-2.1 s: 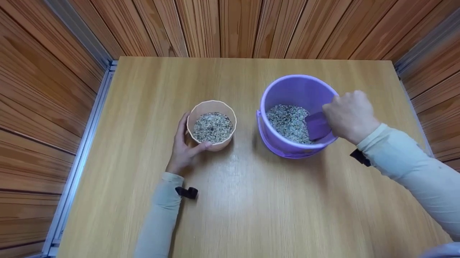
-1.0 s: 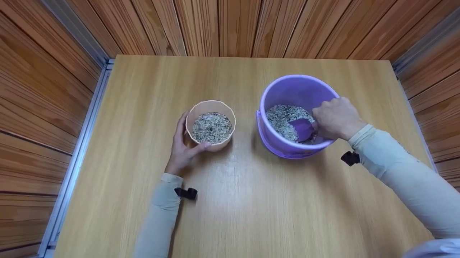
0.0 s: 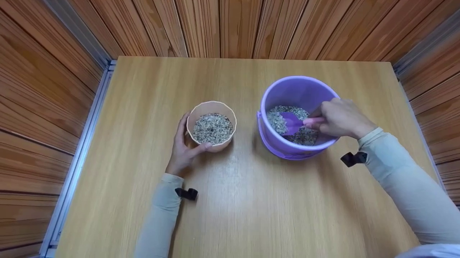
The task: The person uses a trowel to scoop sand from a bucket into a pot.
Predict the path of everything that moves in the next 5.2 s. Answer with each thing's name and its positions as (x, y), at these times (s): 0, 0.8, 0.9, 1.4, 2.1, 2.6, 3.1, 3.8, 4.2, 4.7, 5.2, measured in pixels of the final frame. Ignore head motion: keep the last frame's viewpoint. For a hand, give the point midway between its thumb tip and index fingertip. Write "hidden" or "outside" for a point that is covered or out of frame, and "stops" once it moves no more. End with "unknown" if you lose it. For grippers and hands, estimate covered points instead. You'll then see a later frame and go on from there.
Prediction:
purple trowel with pink handle: (297, 123) (311, 109) (311, 110) (293, 105) (242, 117) (230, 123) (228, 125) (224, 128) (223, 131) (226, 124) (256, 110)
right hand: (310, 126) (325, 114) (326, 114) (310, 111) (260, 122) (247, 128) (247, 132) (248, 136) (246, 138) (245, 129) (273, 115)

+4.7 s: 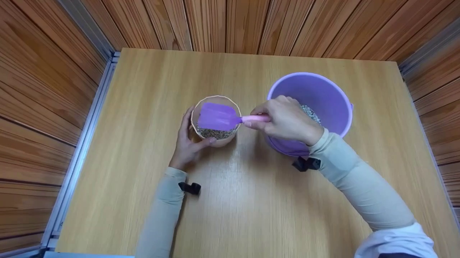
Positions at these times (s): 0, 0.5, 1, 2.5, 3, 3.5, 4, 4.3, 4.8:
purple trowel with pink handle: (231, 119) (262, 105) (309, 95) (311, 122) (308, 124) (306, 125) (303, 125) stops
right hand: (251, 124) (279, 111) (327, 103) (331, 123) (323, 124) (320, 126) (317, 126) stops

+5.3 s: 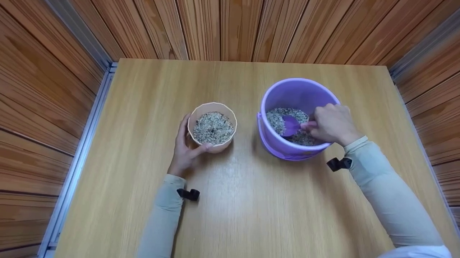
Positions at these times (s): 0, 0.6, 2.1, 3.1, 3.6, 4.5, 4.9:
purple trowel with pink handle: (296, 126) (295, 122) (299, 110) (264, 111) (247, 114) (231, 120) (229, 119)
right hand: (309, 127) (311, 127) (317, 115) (281, 115) (266, 119) (252, 126) (249, 123)

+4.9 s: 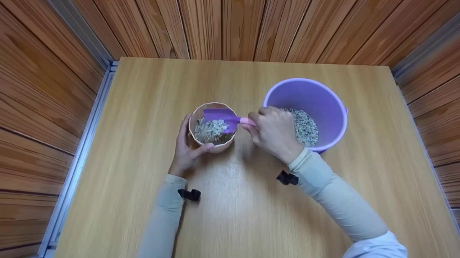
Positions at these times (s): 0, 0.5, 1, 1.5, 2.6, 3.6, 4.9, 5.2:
purple trowel with pink handle: (231, 120) (230, 117) (233, 114) (255, 111) (314, 98) (317, 110) (304, 127) (303, 126)
right hand: (251, 124) (251, 119) (255, 116) (275, 116) (334, 105) (335, 113) (324, 126) (323, 125)

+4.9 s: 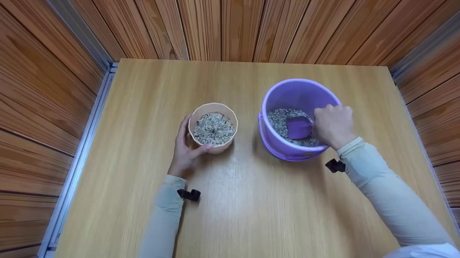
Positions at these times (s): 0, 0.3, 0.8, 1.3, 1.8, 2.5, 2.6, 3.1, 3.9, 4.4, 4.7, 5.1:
purple trowel with pink handle: (303, 128) (302, 127) (315, 120) (318, 124) (314, 126) (319, 137) (319, 136) (317, 130) (312, 129) (308, 130) stops
right hand: (323, 126) (322, 126) (336, 117) (338, 116) (331, 119) (329, 116) (327, 115) (325, 116) (325, 125) (323, 125) (321, 127) (318, 129)

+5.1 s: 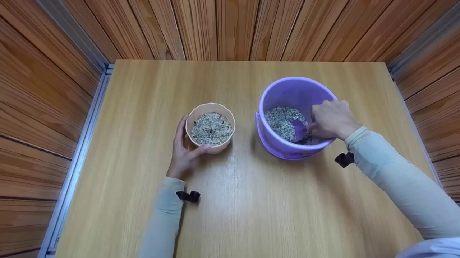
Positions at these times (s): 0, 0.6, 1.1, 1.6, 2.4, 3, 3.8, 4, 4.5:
purple trowel with pink handle: (303, 130) (299, 130) (297, 129) (296, 127) (302, 120) (310, 114) (299, 104) (289, 105) (261, 107)
right hand: (316, 127) (310, 131) (308, 130) (308, 128) (317, 124) (326, 118) (317, 110) (307, 110) (277, 112)

